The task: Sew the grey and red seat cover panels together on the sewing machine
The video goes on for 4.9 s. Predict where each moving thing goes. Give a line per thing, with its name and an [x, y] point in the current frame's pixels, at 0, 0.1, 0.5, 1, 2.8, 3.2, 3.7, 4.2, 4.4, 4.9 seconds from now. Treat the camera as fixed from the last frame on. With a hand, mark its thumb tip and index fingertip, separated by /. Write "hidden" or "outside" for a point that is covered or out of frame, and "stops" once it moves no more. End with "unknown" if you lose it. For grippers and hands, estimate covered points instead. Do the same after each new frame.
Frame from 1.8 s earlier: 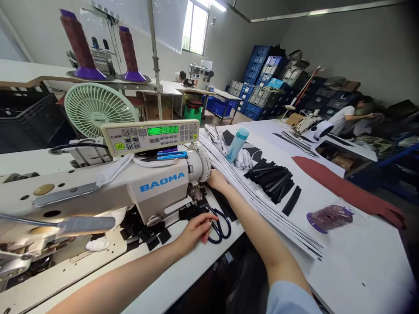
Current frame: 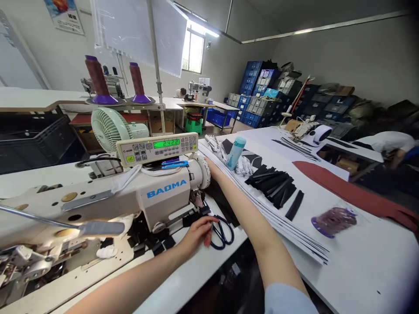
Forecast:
purple thread snips: hidden hidden [229, 165] [207, 190] hidden hidden hidden hidden hidden hidden
left hand: [211, 224]/[217, 222] [211, 225]/[216, 223] [210, 226]/[214, 222] [204, 226]/[209, 221] [22, 299]/outside [16, 305]/outside [31, 299]/[29, 299] [11, 311]/[16, 308] outside outside

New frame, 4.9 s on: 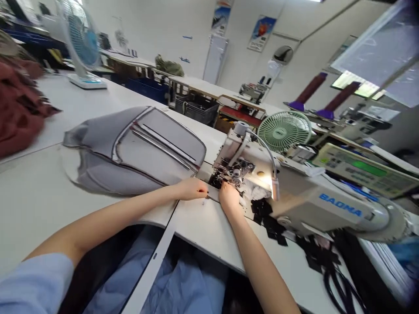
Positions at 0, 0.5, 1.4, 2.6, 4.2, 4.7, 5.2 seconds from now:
purple thread snips: hidden [232, 207] [217, 230] [230, 226] hidden hidden hidden
small metal bobbin: hidden [223, 203] [211, 216] [217, 203] hidden hidden hidden
left hand: [204, 194]/[197, 199] [203, 192]/[207, 185] [211, 215]/[206, 223] [222, 207]/[212, 207] unknown

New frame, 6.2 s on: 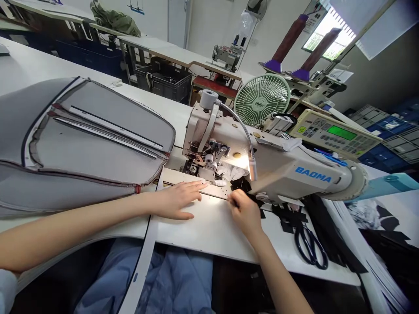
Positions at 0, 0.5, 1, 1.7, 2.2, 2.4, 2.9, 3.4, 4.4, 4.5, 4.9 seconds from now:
grey seat cover with red seams: [79, 144] [79, 144] [79, 144] [79, 144] [79, 144] [79, 144] [76, 139] [80, 151] [102, 160] [104, 158] [106, 157]
purple thread snips: [234, 202] [198, 180] [199, 184] [200, 189] [229, 209] [228, 208] [238, 212] stops
long white strip with dark edge: [144, 257] [144, 257] [144, 257] [144, 257] [144, 257] [144, 257] [144, 257] [144, 257] [161, 252] [162, 250] [164, 246]
left hand: [191, 218]/[198, 206] [176, 174]/[174, 174] [173, 160]/[169, 163] [181, 208]/[172, 215] [199, 205]/[203, 182] [193, 205]/[198, 182] [161, 167]/[168, 167] [163, 170]/[168, 162] [179, 177]/[183, 175] stops
right hand: [232, 201]/[229, 205] [202, 183]/[197, 175] [197, 177]/[197, 178] [200, 193]/[203, 192] [227, 210]/[227, 203] [228, 210]/[227, 204] [208, 189]/[208, 178] [163, 281]/[145, 275] [174, 209]/[174, 215] [175, 208]/[175, 214] [177, 205]/[177, 213]

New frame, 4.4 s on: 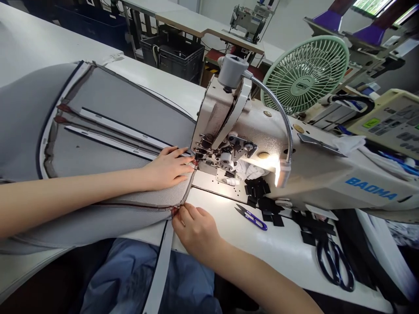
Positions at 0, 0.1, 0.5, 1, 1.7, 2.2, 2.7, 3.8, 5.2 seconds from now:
grey seat cover with red seams: [95, 153] [100, 150] [112, 147] [121, 145] [137, 139] [159, 148] [167, 147] [142, 128] [165, 143]
long white strip with dark edge: [162, 262] [163, 260] [166, 256] [166, 256] [170, 250] [166, 258] [165, 253] [156, 250] [162, 246]
left hand: [186, 174]/[191, 171] [187, 173]/[192, 170] [187, 172]/[193, 169] [188, 171]/[193, 169] [189, 161]/[190, 157] [185, 187]/[184, 190] [191, 186]/[188, 192] unknown
right hand: [179, 213]/[179, 219] [180, 211]/[180, 218] [182, 209]/[182, 217] [181, 209]/[181, 217] [188, 194]/[185, 195] [185, 214]/[181, 210] [182, 216]/[180, 217] [150, 196]/[152, 184] [191, 188]/[187, 187]

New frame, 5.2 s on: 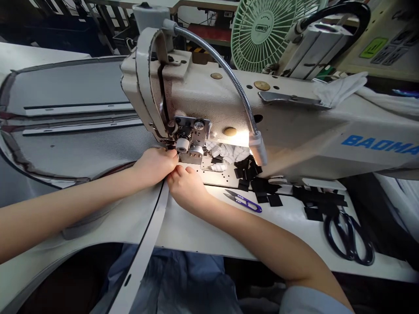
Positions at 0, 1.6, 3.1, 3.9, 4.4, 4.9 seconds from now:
grey seat cover with red seams: [69, 140] [64, 169] [66, 198] [89, 178] [95, 169] [87, 175]
long white strip with dark edge: [147, 244] [140, 290] [151, 260] [149, 252] [163, 207] [163, 221]
left hand: [167, 161]/[166, 166] [161, 183]/[175, 160] [150, 215]/[168, 190] [160, 196]/[173, 177] [170, 175]/[178, 159] [161, 175]/[175, 167]
right hand: [174, 181]/[172, 181] [128, 239]/[136, 231] unknown

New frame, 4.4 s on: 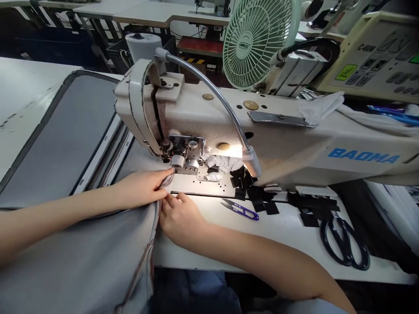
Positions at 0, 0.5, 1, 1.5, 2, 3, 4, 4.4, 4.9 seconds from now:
grey seat cover with red seams: [85, 188] [77, 194] [83, 187] [82, 190] [90, 181] [90, 169] [96, 155] [100, 145] [102, 143]
long white strip with dark edge: [158, 222] [158, 237] [159, 221] [158, 240] hidden hidden hidden hidden hidden
left hand: [165, 188]/[173, 171] [156, 188]/[170, 179] [159, 177]/[171, 169] [159, 191]/[169, 179] [165, 175]/[165, 166] [147, 206]/[159, 193] [158, 194]/[167, 190] [153, 184]/[167, 179] [156, 179]/[165, 180]
right hand: [162, 214]/[162, 211] [163, 220]/[164, 215] [163, 209]/[164, 201] [161, 228]/[164, 229] [167, 206]/[169, 206] [155, 203]/[156, 214] [179, 194]/[176, 193] [177, 184]/[175, 181] [174, 185]/[169, 179]

